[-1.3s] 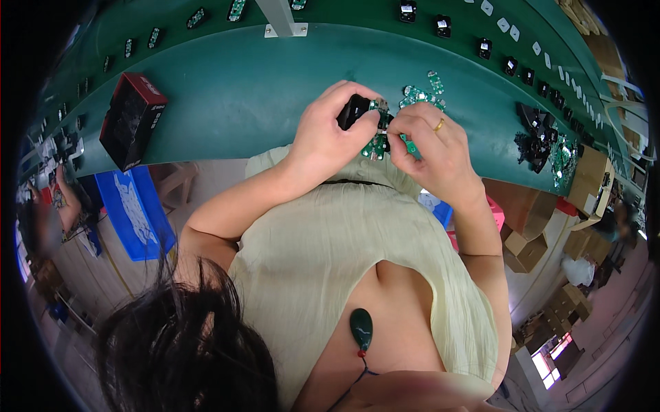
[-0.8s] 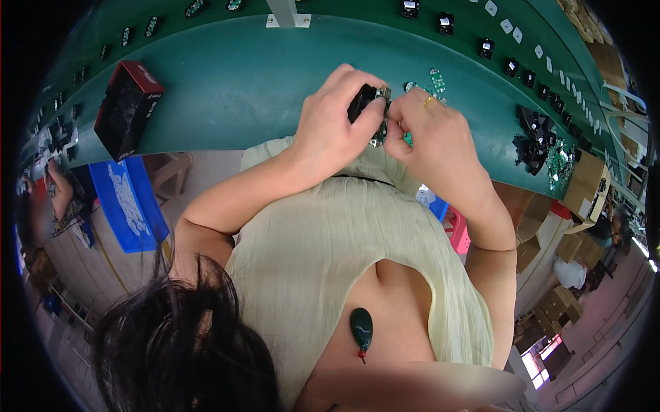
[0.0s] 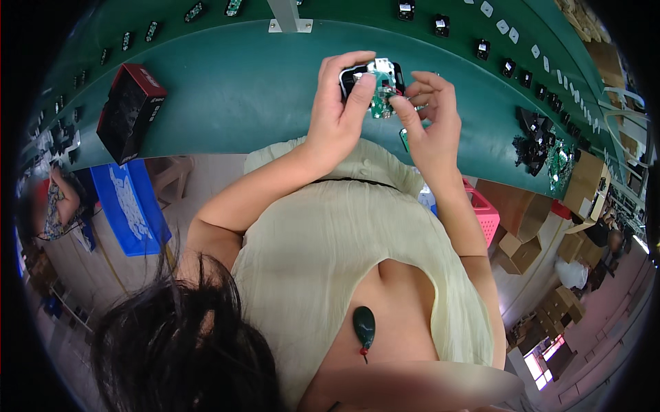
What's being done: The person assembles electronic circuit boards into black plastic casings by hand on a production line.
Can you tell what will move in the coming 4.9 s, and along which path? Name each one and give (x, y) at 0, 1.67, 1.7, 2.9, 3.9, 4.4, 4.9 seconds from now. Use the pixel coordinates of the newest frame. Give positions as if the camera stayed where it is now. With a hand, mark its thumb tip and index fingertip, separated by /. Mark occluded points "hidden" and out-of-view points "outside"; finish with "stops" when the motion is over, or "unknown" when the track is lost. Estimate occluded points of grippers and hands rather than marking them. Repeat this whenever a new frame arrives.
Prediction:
black plastic casing: (361, 80) (384, 103) (384, 102) (360, 23) outside stops
green circuit board: (383, 89) (384, 108) (384, 107) (360, 23) outside stops
black plastic casing: (406, 9) (406, 9) (406, 9) (406, 9) (390, 81) (417, 95) (402, 94)
green circuit board: hidden hidden hidden hidden (437, 81) (433, 81) (397, 93)
left hand: (373, 80)/(372, 62) (372, 100)/(377, 88) (373, 101)/(377, 88) (354, 30)/(349, 29) (346, 111)/(349, 104) (356, 90)/(357, 91) (360, 76)/(357, 80)
right hand: (398, 97)/(411, 80) (393, 118)/(399, 111) (393, 118)/(399, 111) (388, 32)/(404, 27) (424, 93)/(427, 89) (430, 84)/(445, 81) (414, 102)/(417, 90)

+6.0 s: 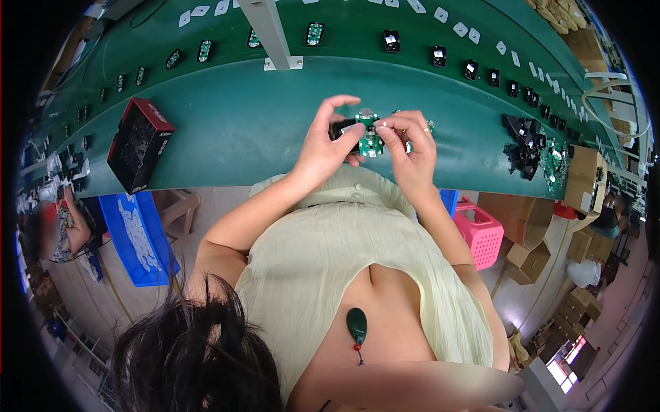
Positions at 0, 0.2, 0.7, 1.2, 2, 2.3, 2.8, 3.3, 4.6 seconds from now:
black plastic casing: (349, 134) (349, 137) (350, 134) (351, 132) (349, 134) (348, 132) (351, 128) (351, 133) (358, 113)
green circuit board: (369, 134) (369, 133) (374, 138) (373, 136) (369, 133) (369, 131) (377, 113) (350, 156) (367, 114)
left hand: (363, 125)/(366, 118) (366, 129)/(372, 118) (372, 133)/(372, 128) (367, 135)/(364, 112) (362, 135)/(363, 112) (362, 133)/(363, 111) (358, 131)/(356, 106) (361, 141)/(362, 129) (361, 127)/(354, 96)
right hand: (379, 129)/(384, 126) (385, 130)/(392, 127) (388, 140)/(391, 137) (390, 142)/(396, 136) (382, 144)/(384, 135) (380, 144)/(383, 135) (375, 137)/(397, 104) (372, 168)/(372, 149) (374, 128)/(378, 121)

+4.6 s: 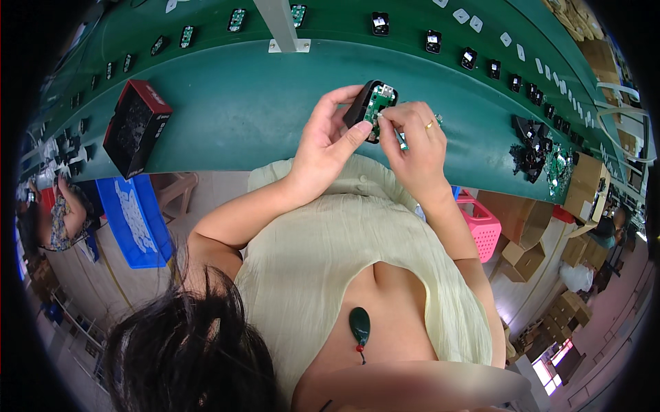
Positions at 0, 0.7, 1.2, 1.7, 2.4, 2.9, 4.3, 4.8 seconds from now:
black plastic casing: (369, 109) (375, 95) (364, 65) (340, 22) (323, 13) stops
green circuit board: (378, 110) (377, 93) (364, 65) (340, 22) (323, 13) stops
black plastic casing: (379, 24) (379, 24) (379, 24) (370, 29) (360, 122) (342, 122) (343, 107) (376, 149)
green circuit board: hidden hidden hidden hidden hidden hidden (406, 107) (389, 105)
left hand: (370, 123)/(365, 89) (367, 115)/(360, 88) (360, 80)/(358, 69) (338, 33)/(336, 33) (346, 129)/(352, 118) (343, 119)/(345, 118) (351, 97)/(357, 100) (383, 135)/(384, 129)
right hand: (384, 124)/(389, 118) (379, 126)/(380, 114) (367, 90)/(370, 67) (361, 37)/(390, 23) (374, 120)/(375, 114) (421, 115)/(425, 107) (428, 116)/(427, 106) (399, 117)/(396, 108)

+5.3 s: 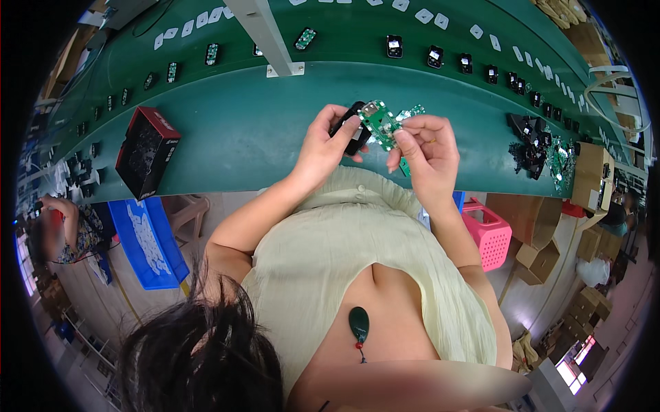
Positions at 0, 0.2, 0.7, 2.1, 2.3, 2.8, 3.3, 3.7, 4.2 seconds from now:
black plastic casing: (353, 128) (350, 134) (359, 140) (343, 134) (341, 135) (355, 138) (350, 140) stops
green circuit board: (381, 125) (371, 124) (371, 131) (365, 140) (359, 135) (380, 139) (373, 136) stops
left hand: (355, 116)/(357, 117) (354, 117)/(359, 116) (362, 126)/(364, 124) (358, 131)/(360, 128) (357, 130)/(358, 126) (365, 141)/(367, 112) (370, 148)/(365, 126) (365, 144)/(360, 117) (365, 145)/(363, 118)
right hand: (402, 133)/(408, 119) (391, 132)/(397, 120) (386, 134)/(392, 128) (372, 137)/(377, 130) (372, 138)/(378, 131) (392, 139)/(398, 134) (389, 142)/(396, 137) (386, 141)/(393, 136) (385, 144)/(388, 138)

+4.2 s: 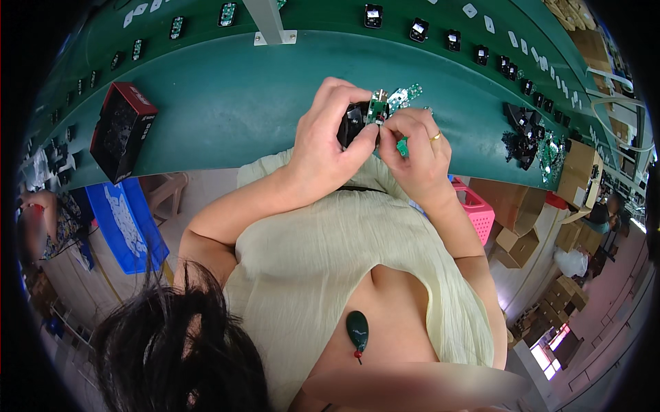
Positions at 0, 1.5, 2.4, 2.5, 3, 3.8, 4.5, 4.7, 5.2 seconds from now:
black plastic casing: (355, 124) (363, 103) (371, 113) (373, 110) (365, 96) (332, 32) (303, 6) stops
green circuit board: (377, 113) (390, 104) (386, 112) (378, 110) (366, 98) (332, 32) (303, 6) stops
black plastic casing: (372, 15) (372, 15) (372, 15) (372, 15) (372, 15) (372, 15) (358, 69) (369, 89) (359, 112)
left hand: (368, 126)/(370, 97) (368, 119)/(371, 72) (368, 111)/(376, 89) (362, 107)/(373, 89) (361, 104)/(363, 85) (331, 37)/(324, 35) (342, 77)/(345, 81) (342, 100)/(351, 102) (336, 114)/(340, 112)
right hand: (389, 126)/(395, 121) (384, 119)/(408, 88) (391, 124)/(394, 116) (390, 119)/(391, 113) (375, 115)/(380, 98) (362, 26)/(372, 21) (357, 93)/(358, 77) (354, 118)/(353, 102) (393, 98)/(401, 93)

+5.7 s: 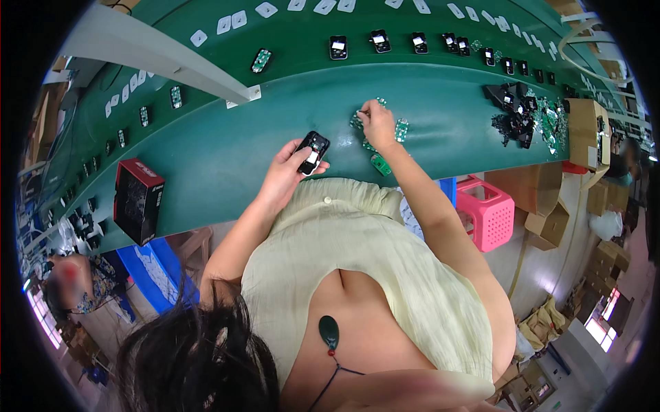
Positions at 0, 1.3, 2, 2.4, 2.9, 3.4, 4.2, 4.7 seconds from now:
black plastic casing: (311, 152) (305, 142) (304, 150) (305, 150) (305, 163) (289, 173) stops
green circuit board: (360, 119) (326, 160) (328, 150) (324, 152) (322, 153) (321, 163) (329, 169) (326, 163)
left hand: (309, 146)/(316, 142) (304, 138)/(314, 133) (307, 139)/(318, 138) (308, 141)/(320, 138) (315, 149)/(320, 136) (309, 156)/(312, 145) (321, 161)/(320, 155) (323, 173)/(315, 153)
right hand: (360, 113)/(365, 109) (345, 168)/(346, 151) (346, 156)/(350, 144) (342, 158)/(345, 146) (337, 150)/(339, 136) (340, 150)/(338, 147) (333, 159)/(335, 157) (342, 163)/(343, 158)

